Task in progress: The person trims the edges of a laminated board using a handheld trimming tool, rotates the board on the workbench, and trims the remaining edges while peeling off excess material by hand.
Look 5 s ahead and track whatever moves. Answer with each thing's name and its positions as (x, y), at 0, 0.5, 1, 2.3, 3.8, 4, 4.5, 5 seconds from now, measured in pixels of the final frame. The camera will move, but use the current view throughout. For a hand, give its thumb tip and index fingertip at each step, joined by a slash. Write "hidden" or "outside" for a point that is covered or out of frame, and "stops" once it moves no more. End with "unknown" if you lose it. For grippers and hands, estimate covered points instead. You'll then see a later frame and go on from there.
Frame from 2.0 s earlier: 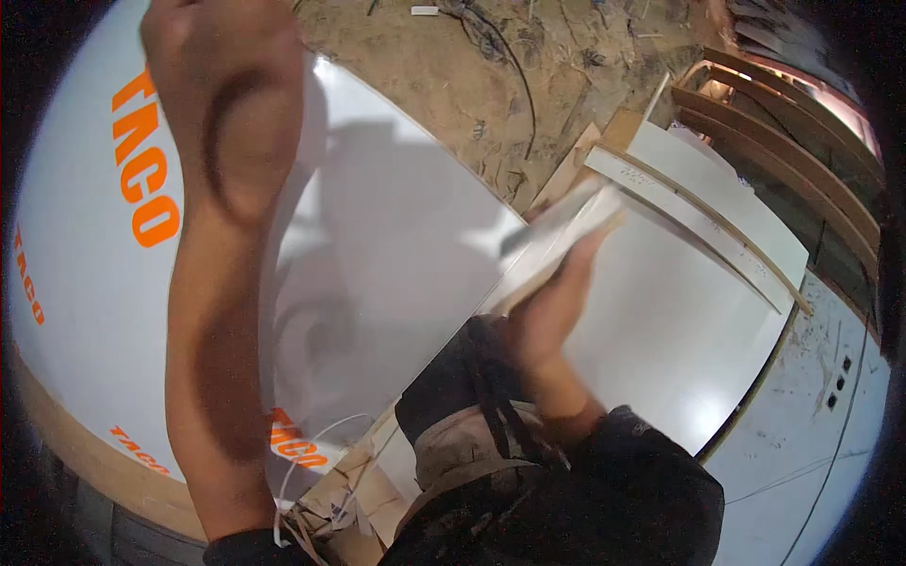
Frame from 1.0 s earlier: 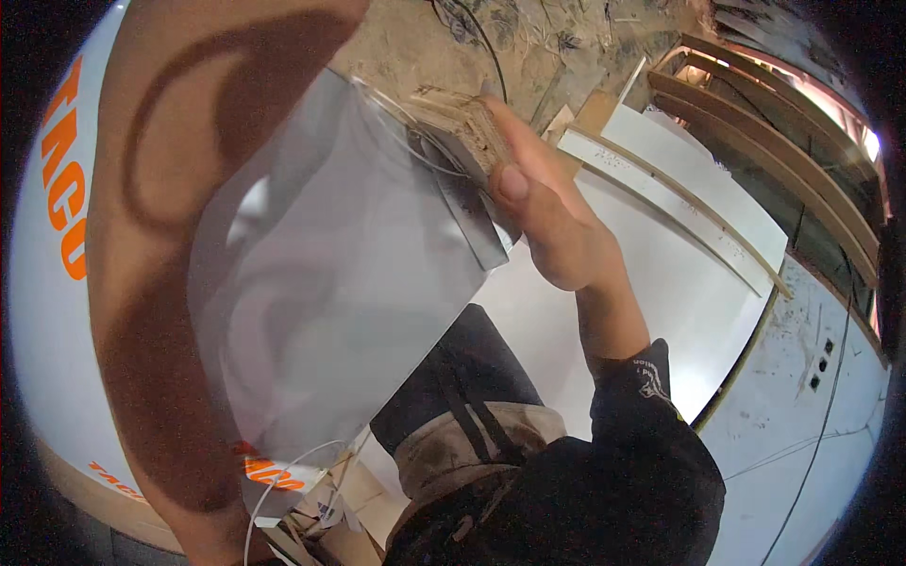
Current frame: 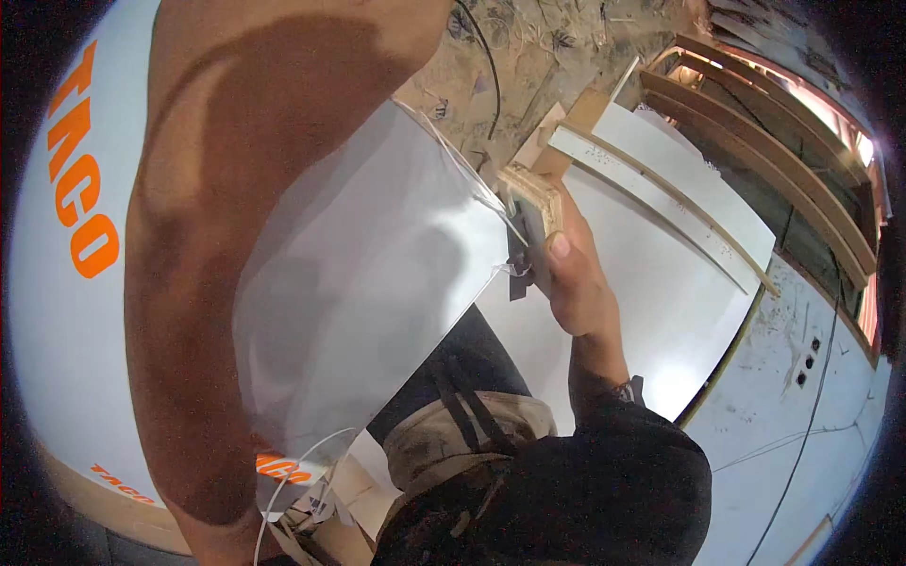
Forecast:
wooden block edge trimmer with blade: (529, 226) (483, 299) (529, 356) (475, 339) (371, 314) (353, 333) (335, 374) (307, 424)
thin curled white laminate strip: (450, 153) (493, 184) (511, 163) (281, 138) (75, 315) (77, 292) (93, 302) (67, 311)
left hand: outside/(364, 25) outside/(418, 20) (509, 171)/(476, 154) outside (84, 390)/(99, 405) (76, 382)/(92, 402) (136, 399)/(70, 365) (132, 377)/(60, 334)
right hand: (564, 224)/(506, 193) (506, 280)/(479, 238) (549, 331)/(531, 343) (483, 330)/(468, 338) (371, 316)/(378, 281) (348, 328)/(362, 301) (331, 372)/(335, 340) (304, 435)/(315, 380)

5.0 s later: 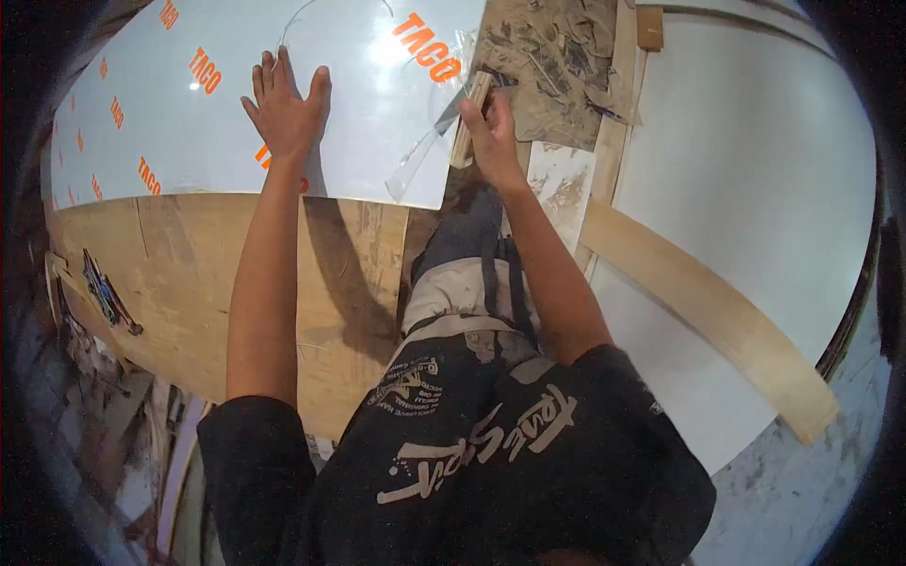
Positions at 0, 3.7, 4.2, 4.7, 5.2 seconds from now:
wooden block edge trimmer with blade: (470, 119) (473, 183) (507, 77) (488, 154) (654, 131)
thin curled white laminate strip: (300, 11) hidden hidden (381, 4) outside
right hand: (460, 99)/(471, 88) (480, 179)/(475, 164) (523, 61)/(505, 47) (506, 133)/(496, 125) (682, 113)/(666, 110)

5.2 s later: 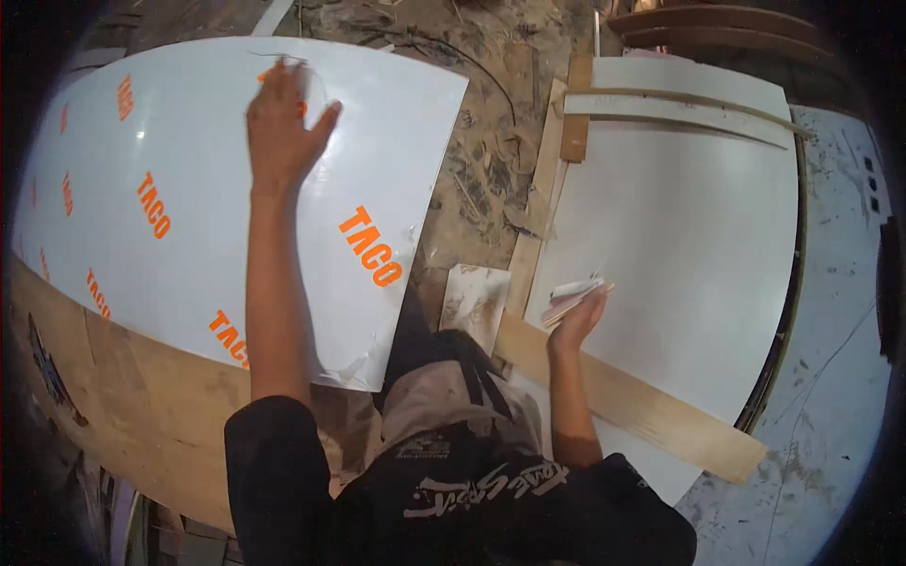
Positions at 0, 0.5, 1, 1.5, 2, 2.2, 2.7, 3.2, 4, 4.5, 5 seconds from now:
wooden block edge trimmer with blade: (573, 299) (563, 246) (537, 167) (464, 187) (468, 176) (467, 160) (457, 176) (512, 174) (544, 199) (524, 178) (539, 195)
thin curled white laminate strip: (276, 57) (502, 299) hidden hidden hidden hidden hidden hidden hidden hidden hidden
left hand: (336, 95)/(306, 59) (507, 338)/(499, 309) (431, 367)/(429, 364) (359, 367)/(348, 368) (361, 358)/(362, 364) (326, 431)/(328, 430) (371, 444)/(364, 427) (368, 334)/(371, 334) (365, 367)/(363, 365) (371, 328)/(362, 320) (350, 374)/(348, 351)
right hand: (601, 285)/(586, 274) (601, 251)/(566, 213) (553, 197)/(535, 156) (472, 185)/(455, 170) (478, 158)/(465, 167) (482, 132)/(467, 142) (460, 158)/(445, 174) (520, 151)/(501, 168) (548, 177)/(533, 188) (539, 156)/(532, 158) (559, 173)/(541, 177)

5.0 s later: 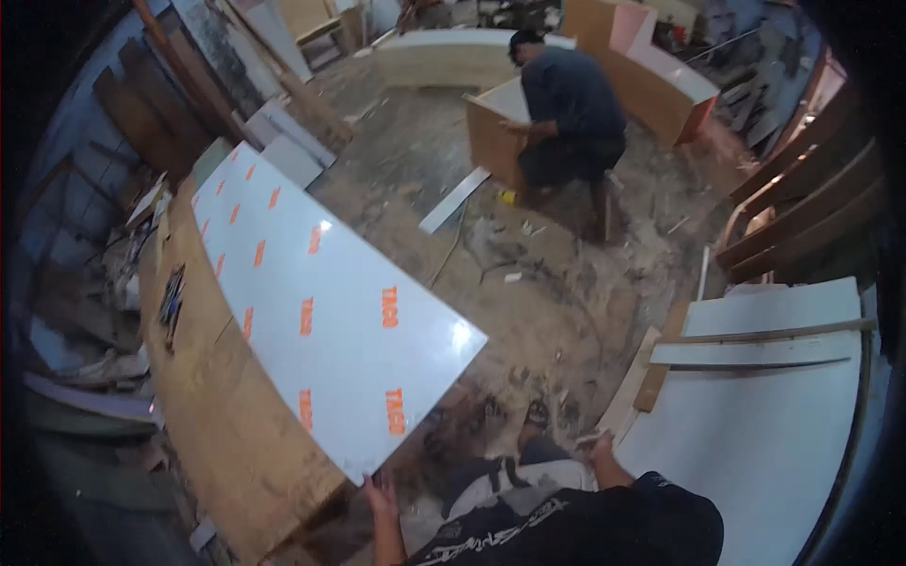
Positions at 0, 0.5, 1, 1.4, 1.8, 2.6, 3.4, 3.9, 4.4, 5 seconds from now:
white laminated board with orange TACO logos: (314, 297) (314, 297) (314, 297) (314, 297) (316, 303) (310, 305) (325, 287) (338, 282) (320, 288) (312, 288)
wooden block edge trimmer with blade: (592, 439) (590, 381) (407, 448) (359, 448) (304, 458) (292, 467) stops
left hand: (360, 473)/(372, 465) (451, 443)/(455, 437) (418, 467)/(393, 446) (358, 449)/(345, 440) (320, 462)/(304, 469) (355, 459)/(341, 460) (376, 452)/(375, 450) (380, 455)/(377, 455) (369, 471)/(365, 469) (380, 470)/(381, 469)
right hand: (606, 422)/(593, 422) (600, 367)/(601, 366) (430, 437)/(430, 422) (391, 443)/(391, 437) (402, 433)/(401, 443) (409, 417)/(405, 433) (528, 387)/(529, 396) (594, 401)/(596, 403) (539, 349)/(542, 357) (457, 297)/(469, 292)

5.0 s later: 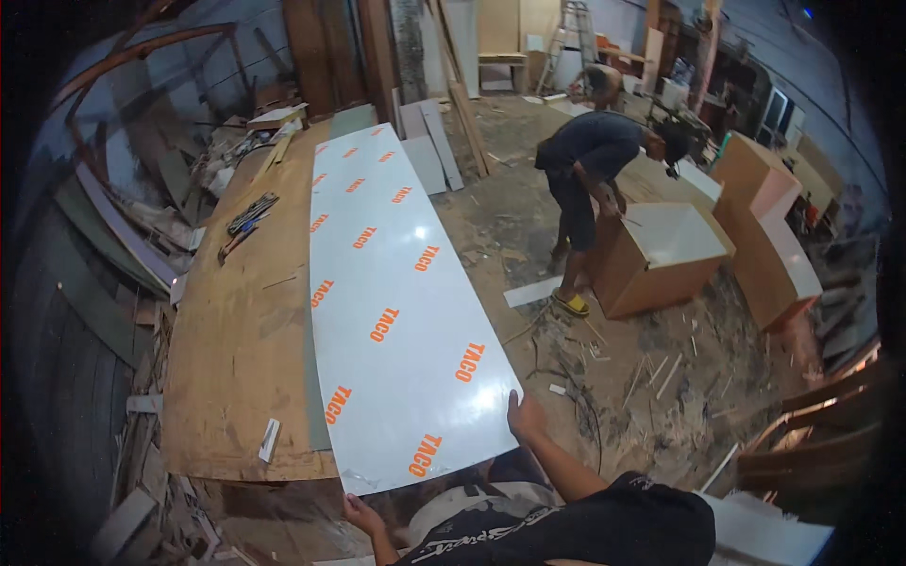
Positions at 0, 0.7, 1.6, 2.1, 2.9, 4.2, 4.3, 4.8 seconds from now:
left hand: (350, 490)/(350, 488) (349, 494)/(354, 501) (334, 460)/(334, 465) stops

